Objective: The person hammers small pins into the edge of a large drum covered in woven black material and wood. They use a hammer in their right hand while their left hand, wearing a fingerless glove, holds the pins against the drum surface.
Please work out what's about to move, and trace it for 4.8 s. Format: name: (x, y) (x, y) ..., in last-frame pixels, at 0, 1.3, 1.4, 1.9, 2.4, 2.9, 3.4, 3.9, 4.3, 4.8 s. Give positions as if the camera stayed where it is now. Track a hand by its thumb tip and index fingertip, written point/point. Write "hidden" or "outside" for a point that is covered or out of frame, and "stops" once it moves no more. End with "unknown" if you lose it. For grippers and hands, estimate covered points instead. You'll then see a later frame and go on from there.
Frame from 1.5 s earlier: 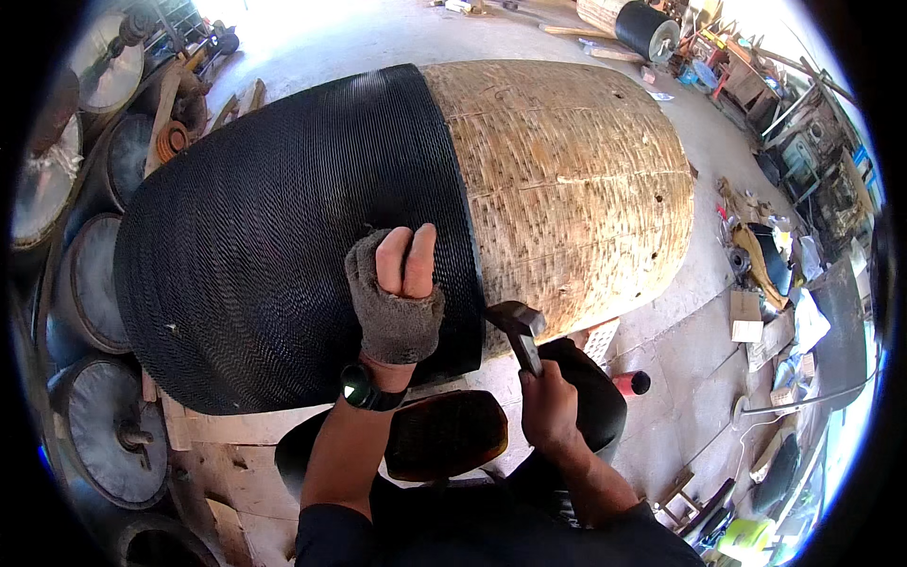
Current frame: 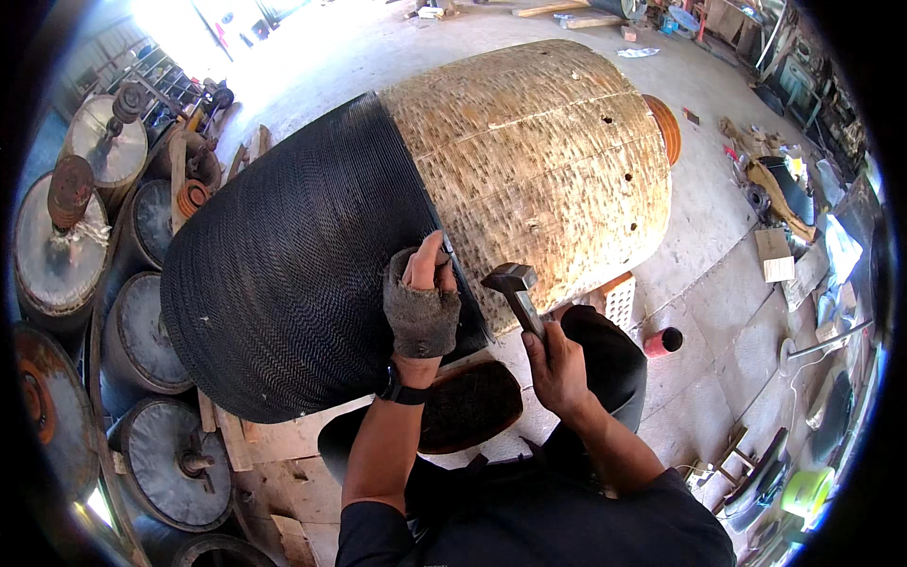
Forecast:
steel hammer: (519, 296) (573, 292) (535, 273) (510, 278) (590, 303) (505, 260) (599, 321) (520, 269) (522, 274) (531, 255)
left hand: (448, 268)/(441, 234) (514, 401)/(514, 386) (520, 401)/(516, 393) (517, 400)/(512, 396) (514, 401)/(518, 391) (420, 300)/(406, 285) (382, 248)/(382, 220) (376, 243)/(380, 221) (374, 244)/(376, 223) (377, 243)/(373, 214)
right hand: (526, 338)/(539, 342) (548, 322)/(539, 317) (529, 309)/(538, 312) (524, 323)/(525, 324) (549, 322)/(545, 327) (512, 305)/(515, 320) (546, 327)/(537, 325) (525, 313)/(534, 313) (524, 317)/(536, 318) (518, 289)/(525, 284)

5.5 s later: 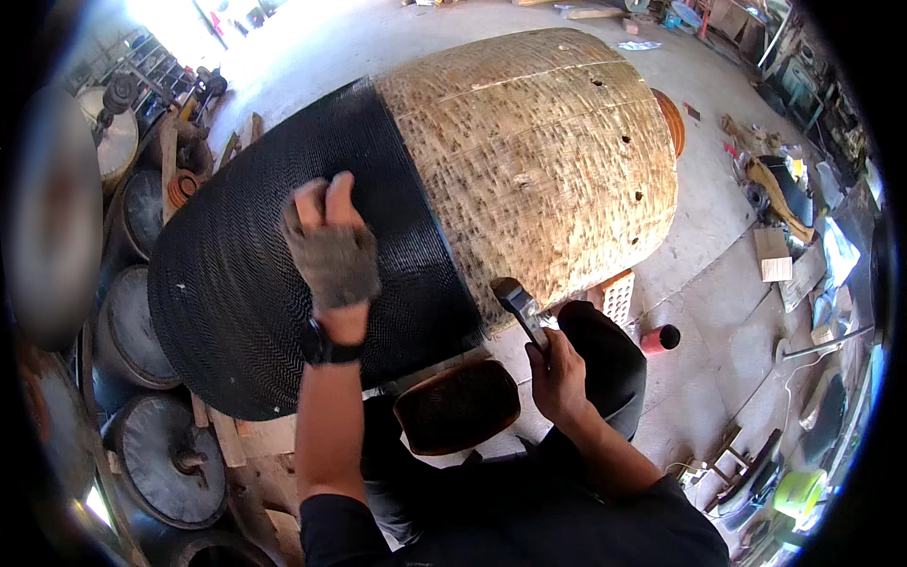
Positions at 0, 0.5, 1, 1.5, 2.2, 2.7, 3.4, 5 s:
steel hammer: (522, 309) (523, 296) (513, 288) (514, 290) (516, 286) (564, 311) (538, 307) (527, 327)
large wooden drum half covered in black material: (415, 215) (415, 215) (415, 215) (415, 215) (415, 215) (415, 215) (414, 223) (428, 248)
left hand: (344, 197)/(350, 176) (454, 286)/(456, 251) (471, 285)/(450, 231) (506, 389)/(505, 367) (516, 418)/(513, 409) (519, 412)/(513, 399) (372, 262)/(372, 239) (476, 326)/(476, 288)
right hand: (530, 349)/(541, 333) (529, 336)/(536, 330) (521, 336)/(532, 320) (521, 332)/(530, 322) (522, 327)/(528, 326) (546, 346)/(543, 347) (535, 355)/(540, 349) (533, 367)/(542, 366)

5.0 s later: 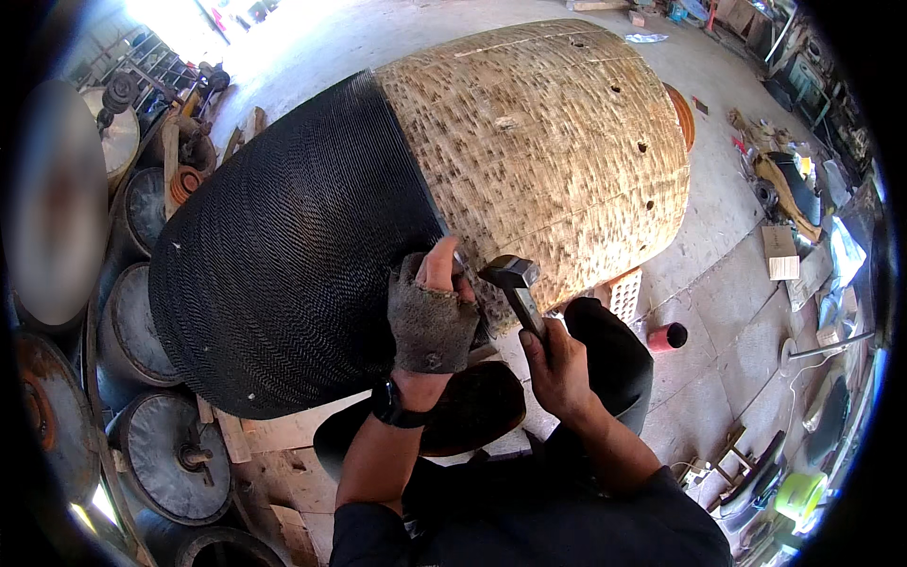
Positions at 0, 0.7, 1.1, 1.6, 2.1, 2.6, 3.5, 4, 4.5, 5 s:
steel hammer: (519, 291) (552, 301) (596, 325) (521, 288) (599, 337) (516, 288) (523, 294) (533, 316) (540, 324) (530, 321)
large wooden drum half covered in black material: (418, 211) (418, 211) (418, 211) (418, 211) (418, 211) (418, 211) (421, 214) (429, 233) (421, 240) (421, 240)
left hand: (460, 285)/(457, 238) (480, 309)/(460, 267) (517, 412)/(514, 398) (519, 414)/(518, 403) (521, 412)/(513, 406) (506, 398)/(508, 382) (377, 255)/(380, 235) (364, 243)/(365, 222) (474, 324)/(467, 297) (481, 321)/(468, 282)
right hand: (525, 336)/(536, 336) (545, 336)/(548, 328) (548, 341)/(547, 329) (535, 334)/(537, 326) (546, 340)/(551, 338) (534, 330)/(539, 329) (535, 336)/(537, 330) (537, 349)/(548, 344) (543, 365)/(552, 360) (538, 360)/(545, 358)

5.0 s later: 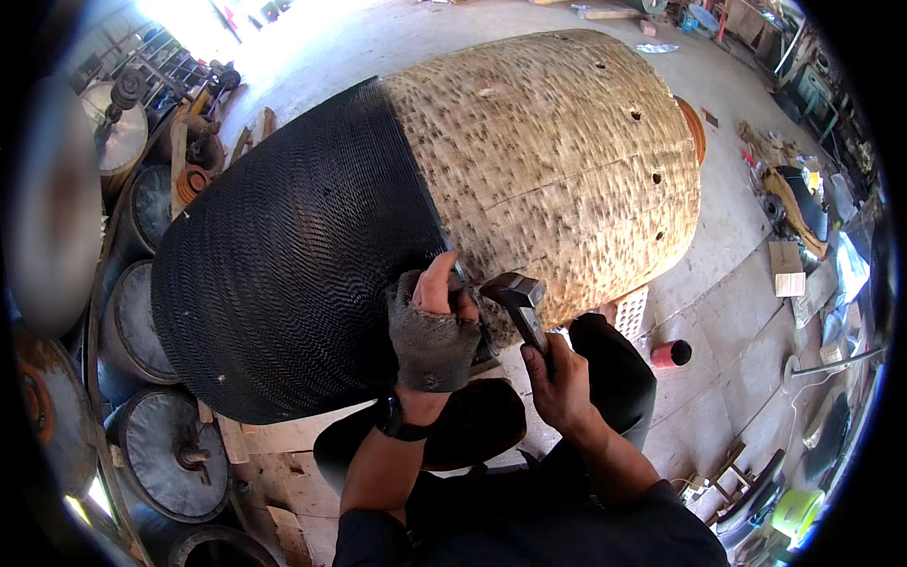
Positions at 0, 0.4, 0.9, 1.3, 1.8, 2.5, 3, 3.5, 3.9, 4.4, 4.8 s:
steel hammer: (520, 306) (523, 297) (519, 297) (523, 293) (521, 313) (524, 299) (576, 353) (525, 294) (515, 304) (560, 322) (576, 336)
left hand: (465, 300)/(450, 253) (489, 285)/(446, 236) (495, 290)/(448, 236) (490, 284)/(445, 241) (514, 390)/(503, 358) (508, 432)/(506, 408) (509, 448)/(510, 427) (511, 431)/(510, 413) (493, 406)/(487, 389) (376, 279)/(372, 252) (372, 274)/(370, 245)
right hand: (527, 350)/(536, 349) (532, 346)/(542, 336) (534, 345)/(547, 344) (534, 341)/(547, 343) (531, 348)/(542, 342) (534, 350)/(545, 335) (532, 358)/(543, 346) (532, 342)/(540, 336) (530, 347)/(542, 342) (554, 367)/(555, 361) (552, 364)/(552, 358)

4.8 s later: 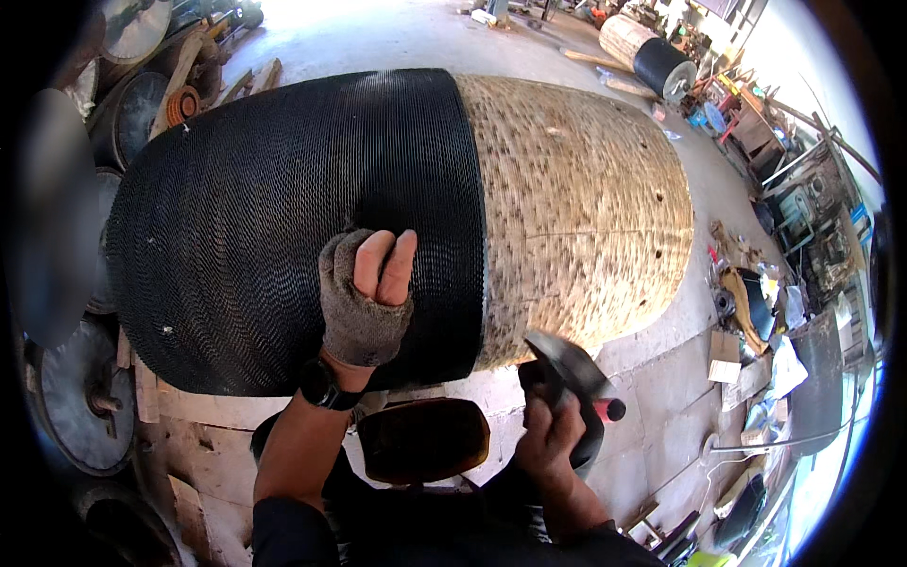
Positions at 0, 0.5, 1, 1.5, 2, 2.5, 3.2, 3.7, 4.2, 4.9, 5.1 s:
steel hammer: (563, 373) (548, 381) (510, 373) (509, 376) (513, 366) (508, 368) (511, 366) (537, 387) (588, 432) (556, 409) (519, 371)
large wooden drum half covered in black material: (419, 227) (422, 242) stops
left hand: (394, 266)/(414, 236) (379, 249)/(401, 215) (460, 336)/(470, 316) (471, 366)/(484, 333) (477, 362)/(472, 307) (479, 435)/(479, 408) (471, 460)/(471, 448) (470, 458)/(465, 446) (463, 481)/(464, 468) (473, 455)/(479, 440) (453, 399)/(461, 382)
right hand: (536, 394)/(535, 389) (521, 393)/(528, 382) (509, 413)/(515, 414) (510, 415)/(516, 416) (515, 410)/(521, 405) (507, 411)/(516, 405) (518, 407)/(519, 408) (529, 422)/(523, 423) (537, 427)/(536, 422) (520, 423)/(529, 421) (511, 406)/(522, 404)

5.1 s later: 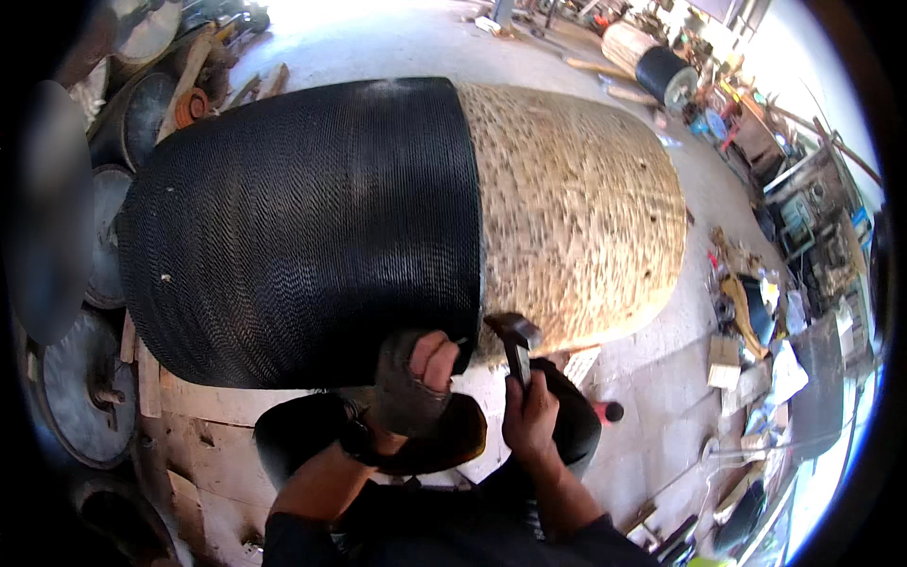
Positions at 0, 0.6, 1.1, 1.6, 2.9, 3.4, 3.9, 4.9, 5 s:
steel hammer: (514, 343) (504, 352) (511, 380) (512, 381) (521, 393) (513, 382) (555, 417) (514, 383) (539, 408)
large wooden drum half covered in black material: (418, 230) (422, 241) (422, 257) stops
left hand: (446, 363)/(454, 341) (383, 259)/(400, 241) (413, 301)/(429, 280) (469, 371)/(477, 347) (457, 463)/(458, 445) (461, 464)/(460, 449) (462, 478)/(467, 466) (459, 432)/(468, 417) (434, 396)/(447, 386)
right hand: (507, 380)/(518, 377) (499, 383)/(512, 375) (505, 416)/(513, 414) (505, 420)/(513, 418) (510, 420)/(517, 412) (513, 422)/(515, 421) (523, 429)/(523, 426) (506, 417)/(517, 410) (509, 423)/(521, 415)

